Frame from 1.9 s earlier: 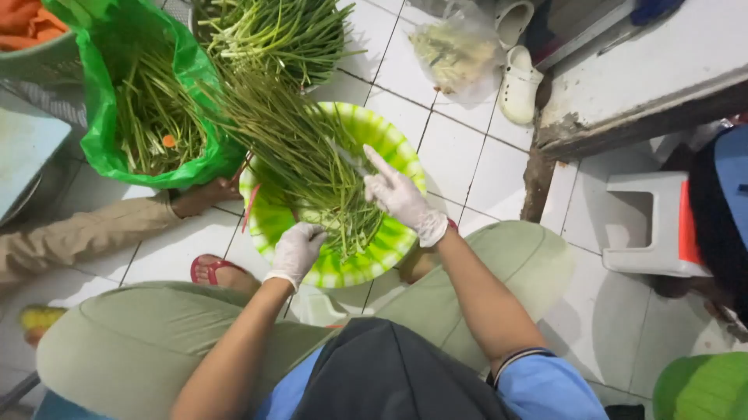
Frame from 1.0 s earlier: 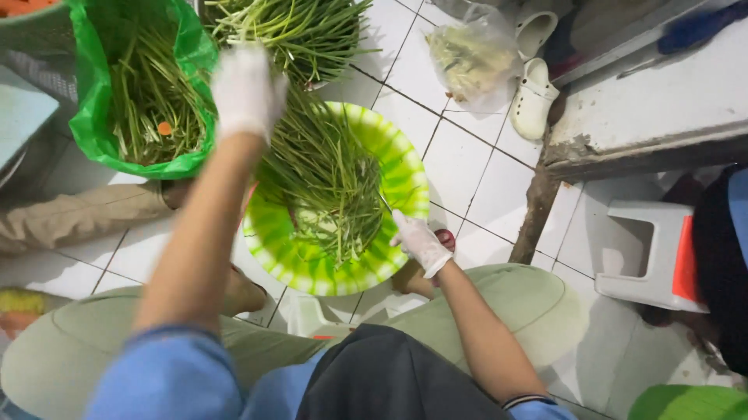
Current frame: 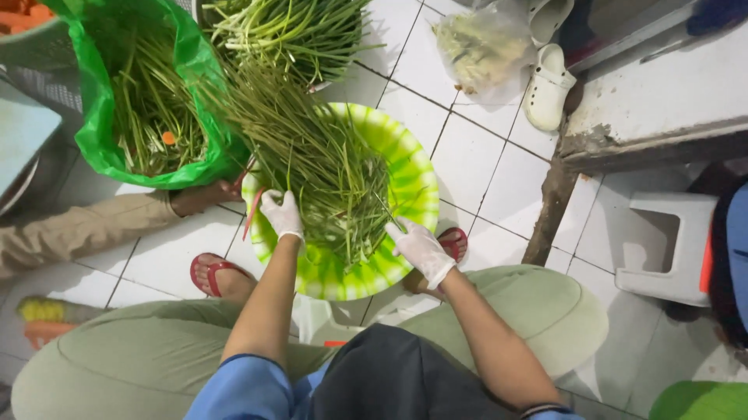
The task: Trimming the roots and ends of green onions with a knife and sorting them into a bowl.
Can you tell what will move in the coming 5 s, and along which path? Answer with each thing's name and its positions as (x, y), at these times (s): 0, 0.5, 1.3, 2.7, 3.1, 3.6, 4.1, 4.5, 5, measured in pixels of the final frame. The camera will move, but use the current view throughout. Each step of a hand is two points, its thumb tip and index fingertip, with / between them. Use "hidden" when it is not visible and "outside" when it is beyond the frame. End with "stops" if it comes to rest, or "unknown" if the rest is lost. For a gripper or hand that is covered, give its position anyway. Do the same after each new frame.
knife with pink handle: (394, 219) (392, 226) (380, 257) (391, 222) (396, 222) (405, 247) (369, 234) (378, 231) (388, 222)
green onion: hidden (280, 191) (288, 207) (287, 174) (254, 185) (192, 186) (231, 158) (270, 168) (299, 179)
left hand: (289, 193)/(280, 197) (312, 218)/(280, 220) (346, 248)/(346, 221) (341, 207)/(331, 189) (300, 191)/(297, 183) (250, 186)/(234, 165) (274, 182)/(292, 171) (294, 187)/(315, 175) (311, 193)/(324, 189)
right hand: (382, 226)/(397, 224) (378, 229)/(397, 220) (350, 266)/(351, 255) (357, 224)/(370, 221) (371, 210)/(372, 223) (385, 236)/(391, 247) (327, 245)/(336, 229) (347, 246)/(351, 236) (357, 231)/(363, 226)

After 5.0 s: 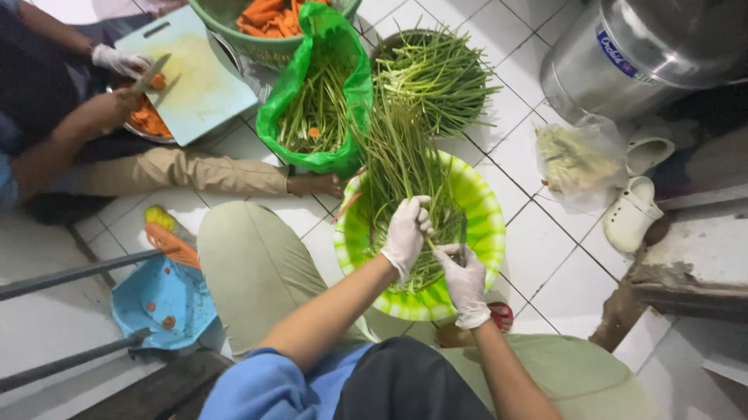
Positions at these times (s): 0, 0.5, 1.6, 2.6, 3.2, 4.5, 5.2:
knife with pink handle: (462, 251) (489, 259) (464, 227) (558, 224) (464, 248) (465, 238) (490, 247)
green onion: (409, 187) (368, 135) (479, 202) hidden (365, 148) (338, 144) (458, 195)
left hand: (416, 198)/(426, 199) (373, 160)/(384, 173) (422, 239)/(421, 229) (384, 261)/(383, 252) (384, 176)/(389, 170) (337, 143)/(350, 144) (420, 233)/(422, 226)
right hand: (433, 248)/(439, 246) (466, 252)/(469, 255) (462, 236)/(471, 213) (555, 230)/(562, 221) (438, 243)/(440, 234) (448, 242)/(452, 242) (476, 249)/(486, 245)

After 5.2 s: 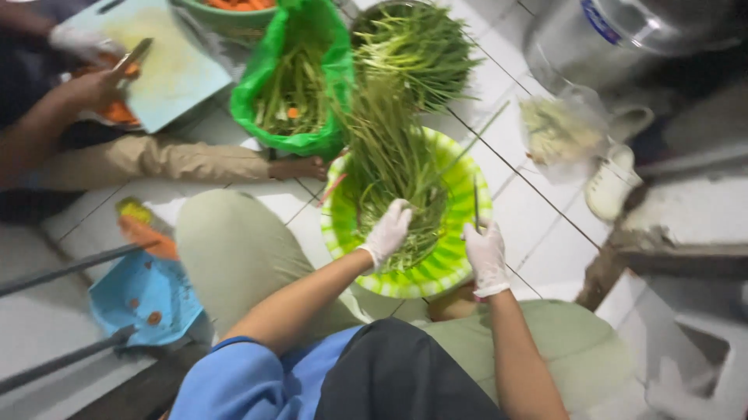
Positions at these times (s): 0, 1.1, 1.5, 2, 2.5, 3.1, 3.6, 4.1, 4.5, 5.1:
knife with pink handle: (478, 222) (482, 227) (481, 224) (494, 232) (463, 253) (468, 231) (499, 216) (472, 222) (447, 187) (451, 243)
green onion: (444, 171) (404, 109) (409, 68) hidden hidden hidden hidden hidden hidden hidden
green onion: hidden hidden hidden hidden hidden (367, 202) (411, 197) (440, 200) (405, 215) (379, 188)
left hand: (407, 213)/(409, 206) (408, 129)/(416, 125) (406, 97)/(399, 95) (421, 131)/(428, 123) (367, 210)/(352, 203) (377, 234)/(372, 238) (381, 235)/(377, 224) (381, 250)/(380, 240) (382, 249)/(380, 240) (364, 232)/(361, 224)
right hand: (465, 224)/(474, 220) (473, 231)/(473, 229) (472, 227)/(472, 227) (484, 229)/(488, 221) (463, 241)/(470, 244) (470, 216)/(463, 218) (515, 207)/(487, 209) (469, 204)/(468, 180) (441, 192)/(447, 178) (447, 219)/(445, 242)

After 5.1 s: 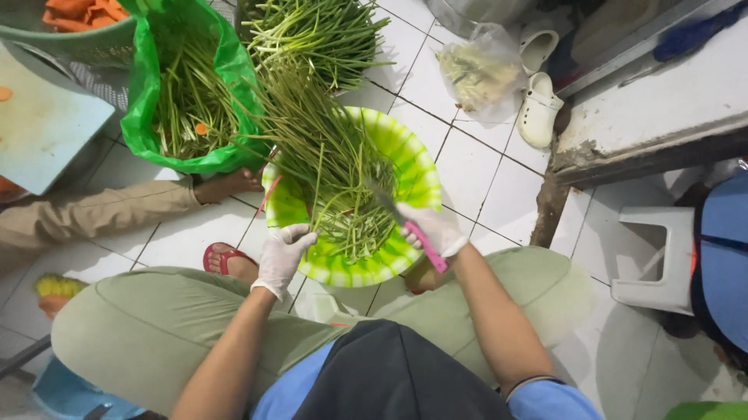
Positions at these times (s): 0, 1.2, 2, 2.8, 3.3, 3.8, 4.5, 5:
knife with pink handle: (404, 222) (380, 218) (412, 194) (461, 178) (448, 180) (381, 236) (406, 212) (409, 244)
green onion: (318, 187) (332, 175) (304, 24) hidden hidden hidden hidden hidden
green onion: hidden hidden hidden hidden (290, 154) (296, 201) (277, 132) (280, 121)
left hand: (317, 236)/(312, 228) (340, 219)/(336, 214) (295, 26)/(266, 7) (333, 190)/(321, 193) (312, 186)/(301, 186) (332, 238)/(323, 231) (335, 172)/(316, 150) (302, 166)/(298, 145)
right hand: (393, 199)/(398, 222) (349, 233)/(356, 230) (395, 199)/(392, 210) (439, 180)/(432, 168) (430, 185)/(421, 176) (349, 252)/(354, 237) (389, 208)/(394, 212) (393, 246)/(400, 248)

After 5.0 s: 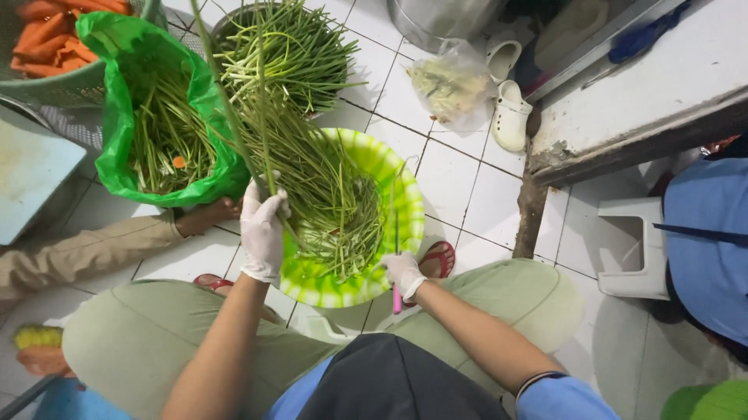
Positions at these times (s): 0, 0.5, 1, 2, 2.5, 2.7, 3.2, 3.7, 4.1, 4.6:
knife with pink handle: (396, 259) (406, 189) (395, 173) (382, 226) (419, 191) (392, 227) (404, 199) (402, 192) (388, 240) (382, 219)
green onion: (255, 152) (293, 151) (336, 193) (345, 215) (339, 216) (331, 216) (328, 215) (319, 256) (257, 175) (245, 198)
left hand: (281, 194)/(275, 173) (292, 231)/(302, 209) (310, 250)/(322, 231) (298, 250)/(310, 233) (294, 249)/(304, 232) (293, 247)/(304, 225) (288, 250)/(299, 221) (320, 274)/(336, 248) (258, 222)/(262, 206) (254, 212)/(268, 188)
right hand: (380, 262)/(388, 263) (415, 170)/(389, 196) (391, 179)/(399, 151) (370, 205)/(360, 197) (422, 174)/(409, 192) (380, 203)/(374, 203) (401, 179)/(394, 188) (393, 188)/(401, 192) (373, 232)/(390, 242) (373, 227)/(377, 224)

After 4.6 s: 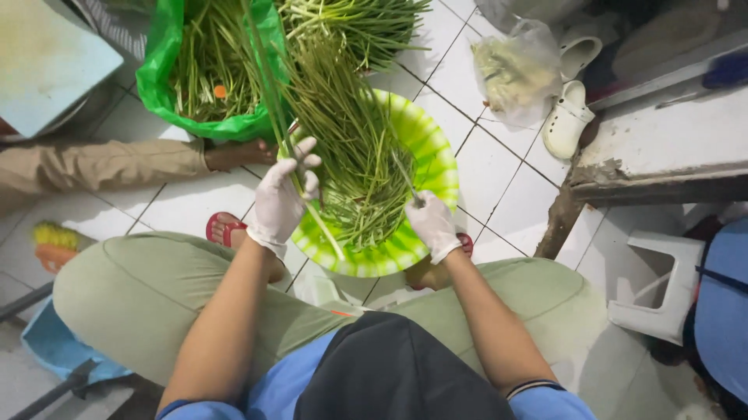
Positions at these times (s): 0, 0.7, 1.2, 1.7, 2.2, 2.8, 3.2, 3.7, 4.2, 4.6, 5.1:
knife with pink handle: (416, 198) (408, 170) (411, 204) (435, 192) (436, 192) (436, 196) (432, 202) (426, 201) (400, 214) (399, 208) (410, 198)
green onion: (288, 146) (356, 180) (359, 179) outside hidden hidden hidden hidden hidden hidden hidden
green onion: hidden hidden hidden hidden hidden hidden hidden (257, 151) (270, 102) (320, 108) (336, 130)
left hand: (295, 162)/(312, 140) (353, 195)/(381, 188) (360, 199)/(381, 184) (355, 18)/outside (308, 64)/(317, 48) (329, 199)/(331, 193) (334, 165)/(325, 167) (328, 182)/(318, 181) (351, 193)/(342, 181) (357, 184)/(346, 175) (368, 188)/(363, 177)
right hand: (406, 204)/(410, 203) (389, 174)/(393, 174) (386, 209)/(382, 203) (413, 194)/(411, 190) (419, 198)/(415, 195) (420, 194)/(419, 212) (418, 206)/(417, 218) (410, 204)/(410, 206) (368, 220)/(371, 206) (369, 215)/(378, 206) (389, 201)/(395, 197)

